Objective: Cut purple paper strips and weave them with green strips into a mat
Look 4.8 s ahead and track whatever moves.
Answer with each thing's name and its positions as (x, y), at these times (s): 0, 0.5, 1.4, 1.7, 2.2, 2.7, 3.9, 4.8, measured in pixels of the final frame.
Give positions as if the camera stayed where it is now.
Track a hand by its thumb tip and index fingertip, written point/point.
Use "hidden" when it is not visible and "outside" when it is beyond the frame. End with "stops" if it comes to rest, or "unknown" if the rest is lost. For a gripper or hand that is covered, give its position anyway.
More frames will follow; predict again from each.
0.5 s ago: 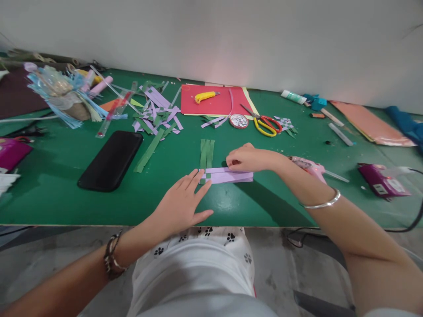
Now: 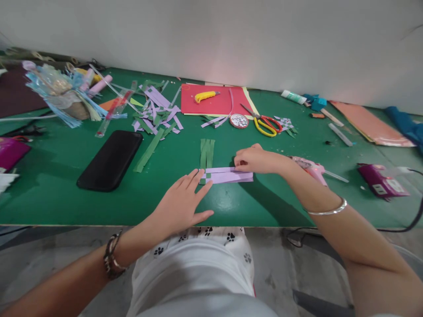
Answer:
long green paper strip: (149, 151) (149, 151) (149, 151) (149, 151) (149, 151) (149, 151) (149, 151) (156, 145)
left hand: (211, 210)/(209, 183) (211, 210)/(209, 183) (207, 196)/(206, 173) (211, 184)/(217, 164) (210, 181)/(217, 168) (213, 184)/(217, 165) (196, 217)/(211, 182) (158, 147)/(154, 152)
right hand: (234, 169)/(242, 173) (230, 185)/(227, 184) (234, 179)/(235, 182) (235, 177)/(235, 182) (235, 188)/(228, 181) (229, 190)/(224, 180) stops

